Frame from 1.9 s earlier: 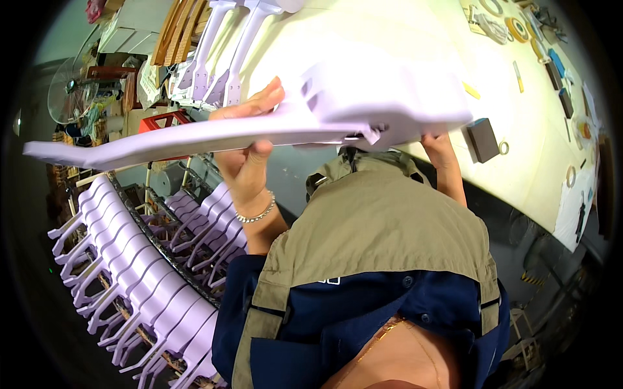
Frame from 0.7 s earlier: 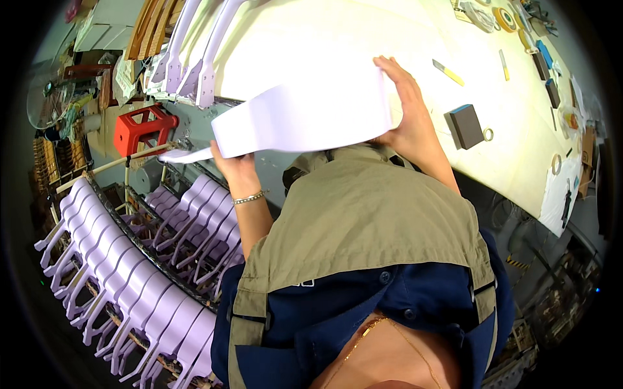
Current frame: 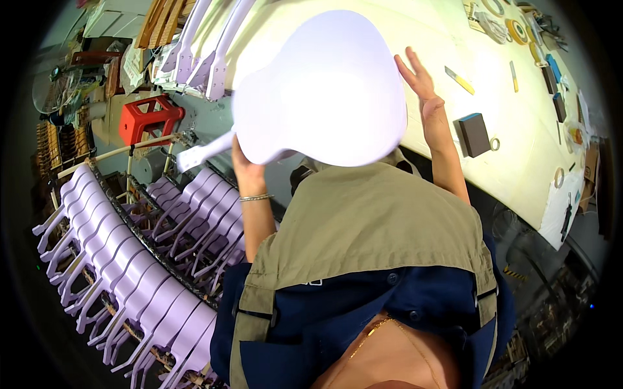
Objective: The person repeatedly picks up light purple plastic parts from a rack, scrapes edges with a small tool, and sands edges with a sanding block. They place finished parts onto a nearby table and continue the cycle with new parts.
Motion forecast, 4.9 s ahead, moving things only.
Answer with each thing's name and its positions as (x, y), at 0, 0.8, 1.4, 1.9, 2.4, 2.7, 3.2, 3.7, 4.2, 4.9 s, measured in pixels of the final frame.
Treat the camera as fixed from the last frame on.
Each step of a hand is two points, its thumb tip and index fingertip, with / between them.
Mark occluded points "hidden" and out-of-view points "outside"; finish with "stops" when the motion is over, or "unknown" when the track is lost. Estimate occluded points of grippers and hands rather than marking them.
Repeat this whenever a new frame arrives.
light purple ukulele: (297, 102) (309, 106) (369, 76) (302, 66) (310, 73) (309, 74) (333, 87) (379, 89) (389, 78) (350, 73)
left hand: (237, 128)/(247, 119) (224, 95)/(212, 75) (353, 54)/(306, 3) (213, 52)/(222, 42) (208, 79)/(225, 71) (213, 76)/(230, 63) (246, 85)/(260, 55) (293, 73)/(284, 33) (244, 65)/(257, 25) (224, 64)/(255, 30)
right hand: (426, 103)/(396, 64) (392, 120)/(425, 63) (384, 122)/(422, 50) (439, 97)/(419, 81) (440, 102)/(406, 84) (441, 106)/(410, 92) (426, 121)/(425, 100) (448, 125)/(440, 99) (457, 108)/(438, 93) (429, 146)/(420, 135)

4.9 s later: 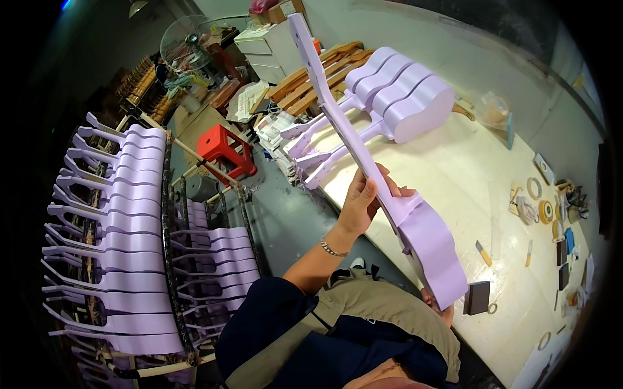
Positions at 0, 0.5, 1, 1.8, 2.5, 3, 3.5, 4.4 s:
light purple ukulele: (414, 224) (420, 226) (399, 192) (428, 200) (436, 203) (431, 183) (435, 196) (454, 210)
left hand: (367, 183)/(385, 172) (397, 182)/(405, 169) (416, 153)/(409, 140) (453, 175)/(450, 157) (463, 170)/(456, 151) (458, 139)/(450, 123) (462, 162)/(454, 144) (498, 170)/(502, 158)
right hand: (439, 296)/(436, 286) (440, 277)/(428, 270) (464, 264)/(438, 251) (451, 233)/(449, 216) (453, 232)/(450, 219) (451, 232)/(447, 221) (449, 231)/(445, 221) (474, 188)/(477, 163)

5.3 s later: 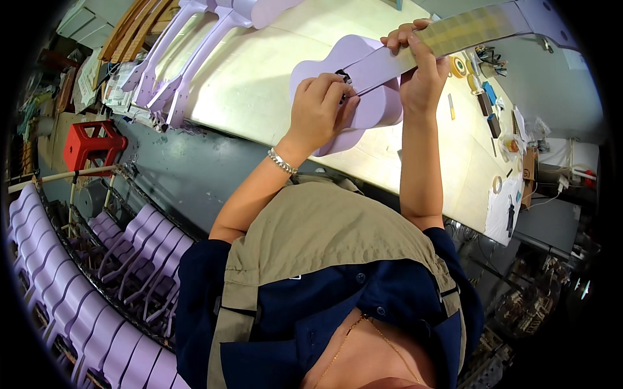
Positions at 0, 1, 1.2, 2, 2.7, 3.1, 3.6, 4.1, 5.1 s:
light purple ukulele: (370, 76) (316, 69) (332, 94) (380, 68) (370, 73) (363, 82) (390, 121) (364, 151) (367, 151)
thin purple masking tape strip: hidden hidden outside (239, 133) (153, 129) (163, 116) hidden hidden hidden
right hand: (413, 36)/(413, 23) (279, 14)/outside (311, 62)/(297, 26) (431, 36)/(430, 9) (425, 40)/(427, 34) (396, 48)/(437, 52) (410, 48)/(400, 60) (360, 87)/(348, 113) (407, 114)/(412, 113)

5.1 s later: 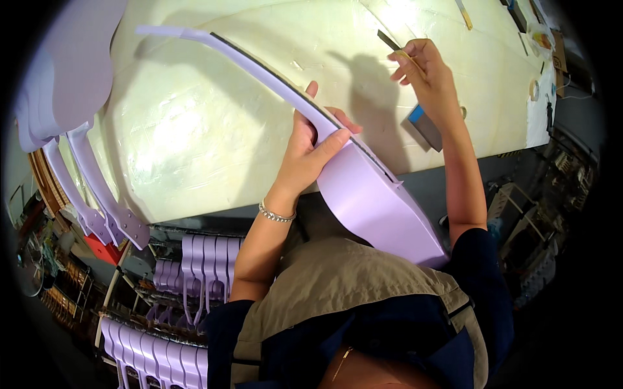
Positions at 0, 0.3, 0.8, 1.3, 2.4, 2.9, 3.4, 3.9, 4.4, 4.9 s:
light purple ukulele: (350, 175) (349, 171) (348, 167) (347, 172) (348, 169) (348, 168) (348, 171) (348, 171) (354, 168) (364, 167)
yellow-handled scraper knife: (401, 53) (406, 28) (397, 126) (357, 114) (340, 116) (350, 128) (359, 137) (361, 136) (405, 142) (420, 80)
left hand: (341, 130)/(313, 88) (300, 85)/(316, 78) (289, 67)/(307, 69) (291, 66)/(301, 80) (296, 63)/(310, 84) (297, 64)/(310, 86) (296, 66)/(311, 87) (297, 66)/(309, 85) (308, 74)/(307, 73) (357, 133)/(320, 89)
right hand: (396, 59)/(403, 50) (388, 31)/(413, 12) (374, 138)/(367, 133) (368, 118)/(357, 112) (372, 113)/(358, 106) (381, 122)/(371, 117) (384, 132)/(383, 129) (390, 134)/(380, 128) (386, 151)/(383, 144) (412, 60)/(402, 45)

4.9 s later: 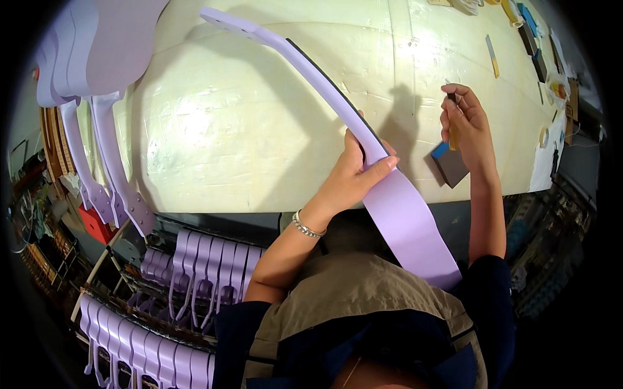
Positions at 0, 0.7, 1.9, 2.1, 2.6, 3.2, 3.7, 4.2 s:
light purple ukulele: (389, 193) (396, 193) (384, 187) (383, 187) (384, 191) (416, 204) outside (335, 28)
yellow-handled scraper knife: (453, 122) (339, 17) (421, 135) (418, 135) (436, 170) (540, 148) (557, 202) (470, 110)
left hand: (390, 160)/(360, 113) (392, 159)/(366, 121) (361, 140)/(361, 115) (338, 138)/(363, 112) (334, 136)/(359, 112) (439, 164)/(397, 103) (465, 62)/(482, 64) (352, 79)/(373, 78)
right hand: (447, 101)/(440, 86) (316, 30)/(310, 26) (397, 134)/(392, 128) (400, 138)/(394, 131) (415, 167)/(409, 159) (529, 145)/(531, 123) (557, 194)/(558, 176) (447, 102)/(444, 89)

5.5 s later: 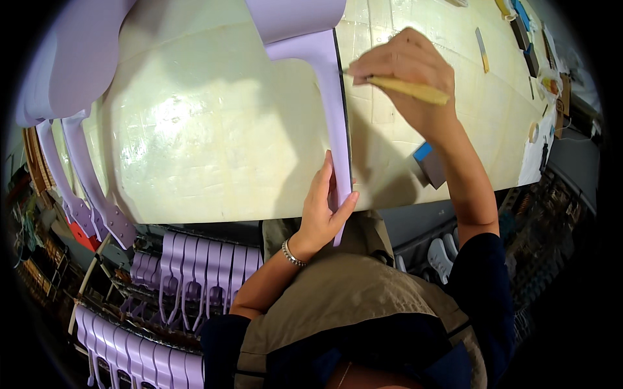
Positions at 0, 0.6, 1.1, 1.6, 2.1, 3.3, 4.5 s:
light purple ukulele: (311, 44) (309, 42) (306, 43) (308, 45) (299, 41) (302, 47) (226, 36)
yellow-handled scraper knife: (399, 87) (390, 178) (388, 196) (385, 211) (422, 149) (349, 38) (377, 46)
left hand: (354, 195)/(329, 152) (352, 192)/(328, 150) (351, 193)/(326, 149) (350, 194)/(327, 147) (345, 114)/(326, 82) (350, 155)/(332, 121) (296, 88)/(291, 72)
right hand: (365, 75)/(359, 69) (371, 160)/(367, 153) (370, 185)/(365, 178) (369, 195)/(365, 189) (393, 154)/(405, 107) (364, 43)/(354, 35) (381, 77)/(403, 47)

